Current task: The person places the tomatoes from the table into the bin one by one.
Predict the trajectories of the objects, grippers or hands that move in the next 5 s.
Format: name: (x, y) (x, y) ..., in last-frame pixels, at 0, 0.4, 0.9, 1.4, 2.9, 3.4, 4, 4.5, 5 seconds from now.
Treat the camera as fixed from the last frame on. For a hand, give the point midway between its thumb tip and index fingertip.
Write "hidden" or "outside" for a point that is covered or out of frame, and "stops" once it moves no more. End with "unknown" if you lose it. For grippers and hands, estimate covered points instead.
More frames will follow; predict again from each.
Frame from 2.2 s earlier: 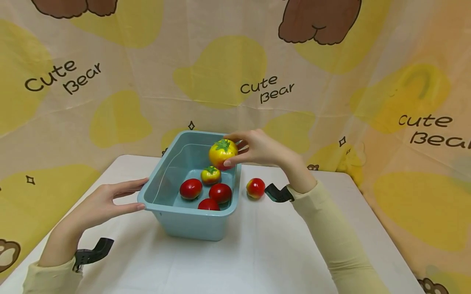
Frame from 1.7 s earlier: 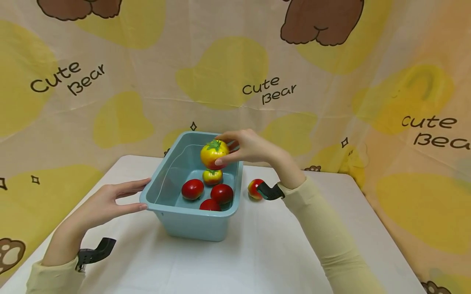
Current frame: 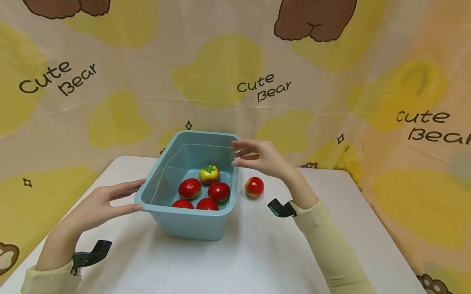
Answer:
right hand: (230, 156) (239, 158) (249, 164) (256, 171) (261, 186) (256, 186) stops

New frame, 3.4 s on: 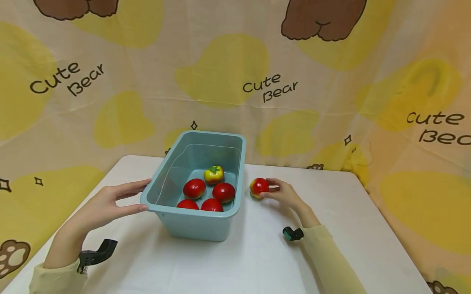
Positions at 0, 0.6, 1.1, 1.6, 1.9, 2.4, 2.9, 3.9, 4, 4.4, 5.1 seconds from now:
red tomato with yellow patch: (259, 188) (258, 188) (259, 188) (259, 188) (260, 188) (264, 186) (266, 184) (267, 178) (267, 178) (269, 175) (272, 173)
right hand: (261, 187) (258, 187) (258, 187) (258, 187) (259, 186) (263, 185) (265, 184) (265, 178) (265, 178) (266, 175) (271, 173)

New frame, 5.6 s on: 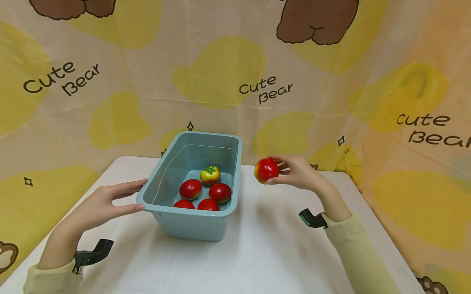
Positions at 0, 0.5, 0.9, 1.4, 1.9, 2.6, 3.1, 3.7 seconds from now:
red tomato with yellow patch: (266, 171) (259, 166) (252, 162) (244, 157) (234, 153) (219, 151) (207, 177) (207, 180)
right hand: (265, 171) (257, 166) (250, 161) (241, 156) (233, 152) (217, 148) (222, 144) (247, 157)

